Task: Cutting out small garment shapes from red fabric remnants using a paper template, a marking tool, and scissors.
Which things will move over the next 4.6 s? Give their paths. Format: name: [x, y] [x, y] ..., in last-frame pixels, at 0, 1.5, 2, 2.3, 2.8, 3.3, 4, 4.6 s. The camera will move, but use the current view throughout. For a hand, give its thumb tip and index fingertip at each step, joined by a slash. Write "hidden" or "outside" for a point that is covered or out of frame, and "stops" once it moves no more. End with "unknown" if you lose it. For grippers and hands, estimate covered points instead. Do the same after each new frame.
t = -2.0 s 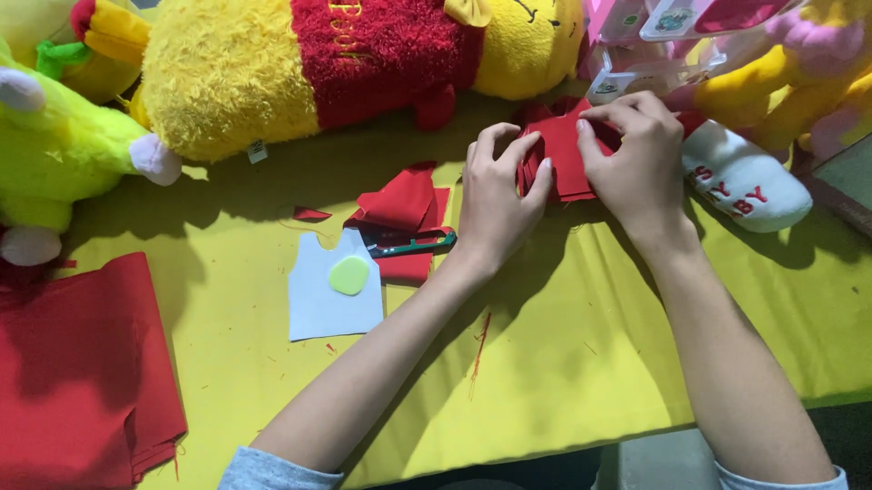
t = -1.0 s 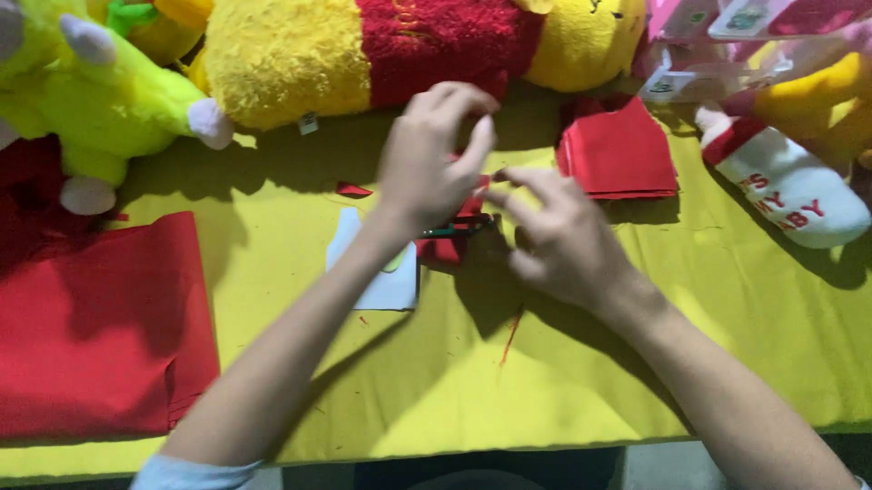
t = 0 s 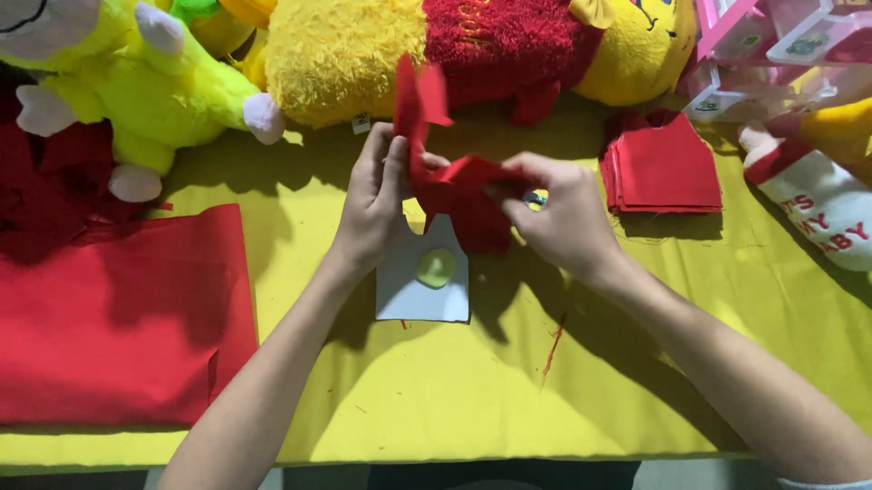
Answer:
white paper garment template: [420, 279] [420, 279] [503, 286] [487, 295] [464, 288] [450, 287] [452, 283] [463, 283]
yellow-green tailor's chalk: [436, 268] [463, 263] [534, 233] [506, 248] [476, 241] [482, 236] hidden hidden
irregular red fabric remnant: [450, 170] [391, 142] [428, 250] [421, 266] [411, 266] stops
left hand: [396, 140]/[423, 147] [367, 151]/[364, 148] [461, 223]/[475, 217] [458, 228]/[460, 221] [428, 278]/[432, 232] [433, 307]/[440, 207] [434, 305]/[447, 239] [421, 321]/[436, 232]
right hand: [508, 201]/[489, 173] [441, 284]/[461, 227] [509, 261]/[505, 244] [480, 265]/[470, 219] [469, 254]/[460, 234] [457, 315]/[448, 283] [465, 317]/[460, 273] [478, 305]/[484, 240]

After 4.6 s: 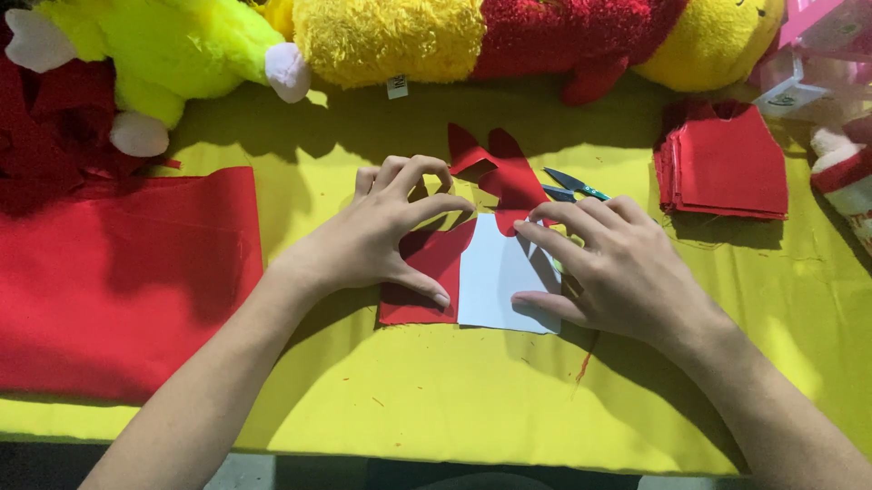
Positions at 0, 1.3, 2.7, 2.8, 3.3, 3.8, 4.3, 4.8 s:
white paper garment template: [504, 276] [530, 217] [646, 310] [639, 315] [632, 309] [619, 287] [631, 336] [650, 316]
yellow-green tailor's chalk: hidden [577, 264] [577, 264] [577, 264] [577, 248] [595, 215] [572, 273] [596, 257]
irregular red fabric remnant: [441, 252] [459, 260] [499, 249] [494, 248] [499, 229] [491, 228] [480, 260] [499, 276]
left hand: [446, 311]/[471, 215] [462, 283]/[467, 205] [509, 288]/[500, 215] [494, 281]/[488, 198] [492, 250]/[485, 192] [501, 302]/[528, 234] [454, 234]/[445, 175] [468, 242]/[489, 212]
right hand: [511, 298]/[524, 229] [553, 232]/[574, 191] [613, 244]/[603, 263] [569, 267]/[590, 242] [561, 254]/[579, 256] [581, 212]/[590, 223] [563, 279]/[579, 297] [580, 252]/[584, 246]

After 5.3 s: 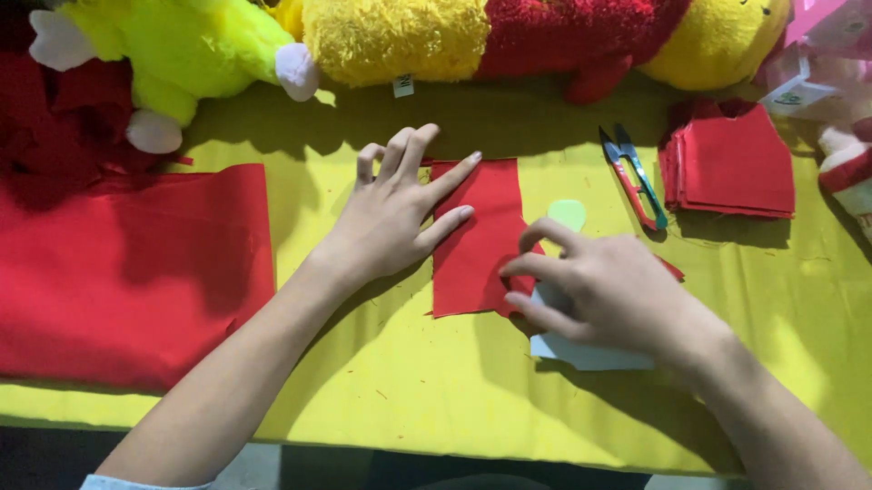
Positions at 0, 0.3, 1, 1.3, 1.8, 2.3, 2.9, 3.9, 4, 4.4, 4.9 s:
white paper garment template: [579, 338] [570, 313] [472, 249] [473, 260] [476, 258] [477, 258] [476, 254] [478, 257] stops
left hand: [468, 212]/[475, 157] [477, 256]/[485, 191] [464, 269]/[473, 201] [459, 275]/[479, 202] [462, 278]/[483, 210] [456, 292]/[480, 210] [454, 293]/[476, 207] [450, 298]/[471, 230] [450, 297]/[472, 232] [461, 300]/[471, 231] [470, 302]/[482, 257]
right hand: [508, 306]/[503, 279] [542, 230]/[537, 242] [496, 286]/[482, 266] [497, 300]/[481, 288] [510, 287]/[498, 275] [512, 285]/[504, 268] [515, 282]/[496, 261] [511, 288]/[501, 264] [511, 290]/[501, 265] [510, 292]/[500, 267] [510, 294]/[504, 272]

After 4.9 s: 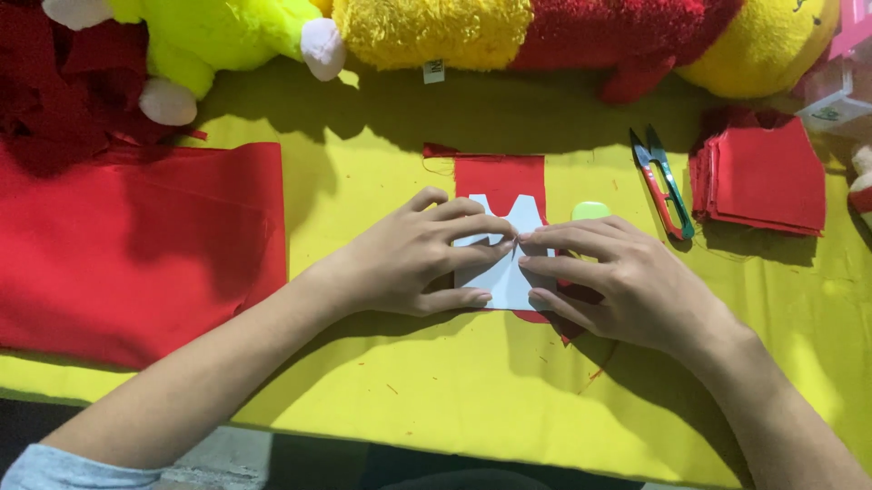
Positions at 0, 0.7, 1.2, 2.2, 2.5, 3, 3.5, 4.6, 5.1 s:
yellow-green tailor's chalk: [590, 212] [588, 216] [588, 216] [580, 187] [570, 187] [561, 191] [556, 197] [552, 191] [549, 191]
left hand: [490, 302]/[503, 257] [501, 288]/[517, 247] [502, 288]/[528, 244] [503, 299]/[532, 257] stops
right hand: [531, 297]/[525, 274] [579, 224]/[594, 195] [568, 222]/[572, 214] [567, 196]/[567, 173] [561, 192]/[569, 146] [559, 195]/[552, 171] [557, 194]/[556, 181] [549, 180]/[560, 182] [546, 181]/[558, 184]

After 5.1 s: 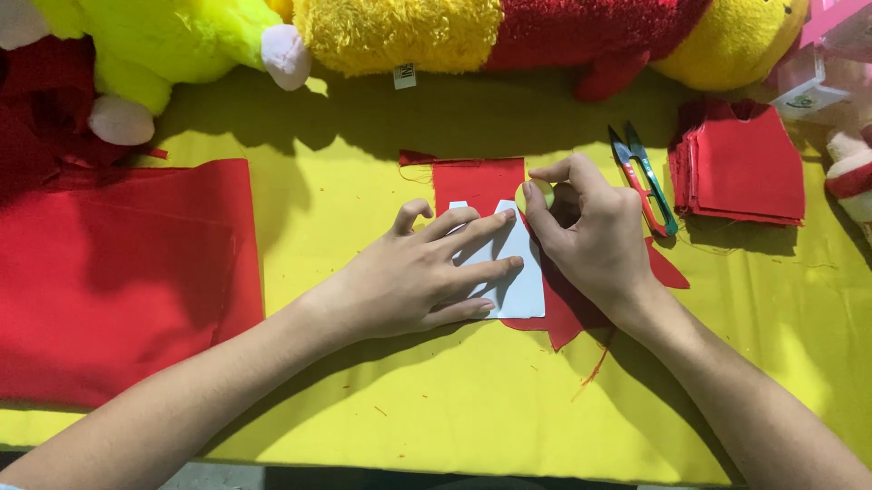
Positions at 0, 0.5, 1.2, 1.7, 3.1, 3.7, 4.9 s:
yellow-green tailor's chalk: [533, 196] [537, 208] [550, 234] [557, 242] [566, 237] [567, 266] [549, 227]
right hand: [528, 185]/[541, 188] [532, 207]/[542, 204] [539, 243]/[548, 226] [546, 247]/[552, 230] [548, 231]/[567, 233] [551, 267]/[570, 266] [547, 221]/[545, 206]

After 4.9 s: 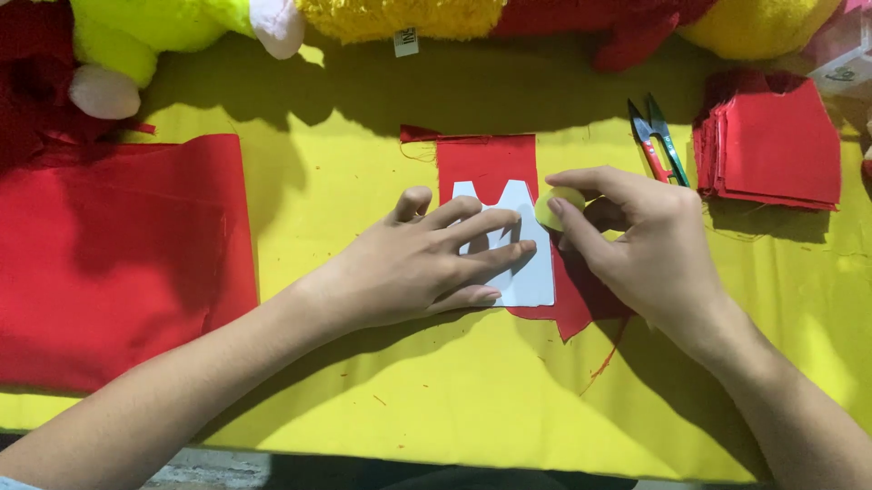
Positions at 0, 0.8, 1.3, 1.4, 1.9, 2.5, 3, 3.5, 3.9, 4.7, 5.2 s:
yellow-green tailor's chalk: [557, 208] [533, 170] [540, 173] [541, 175] [542, 180] [536, 170] [527, 171] [523, 171] [510, 169] [505, 190] [499, 191]
left hand: [495, 297]/[526, 248] [491, 289]/[527, 244] [487, 292]/[524, 247] [488, 291]/[524, 248] [487, 289]/[523, 246] [488, 291]/[523, 246] [494, 289]/[524, 244] [493, 289]/[524, 244] [496, 292]/[524, 245] [490, 291]/[528, 244] [475, 277]/[516, 248]
right hand: [555, 202]/[553, 185] [537, 167]/[532, 153] [535, 163]/[539, 162] [539, 166]/[540, 160] [542, 171]/[542, 164] [531, 161]/[532, 147] [527, 166]/[523, 154] [526, 165]/[520, 153] [510, 165]/[508, 157] [516, 180]/[505, 176] [502, 206]/[487, 202]

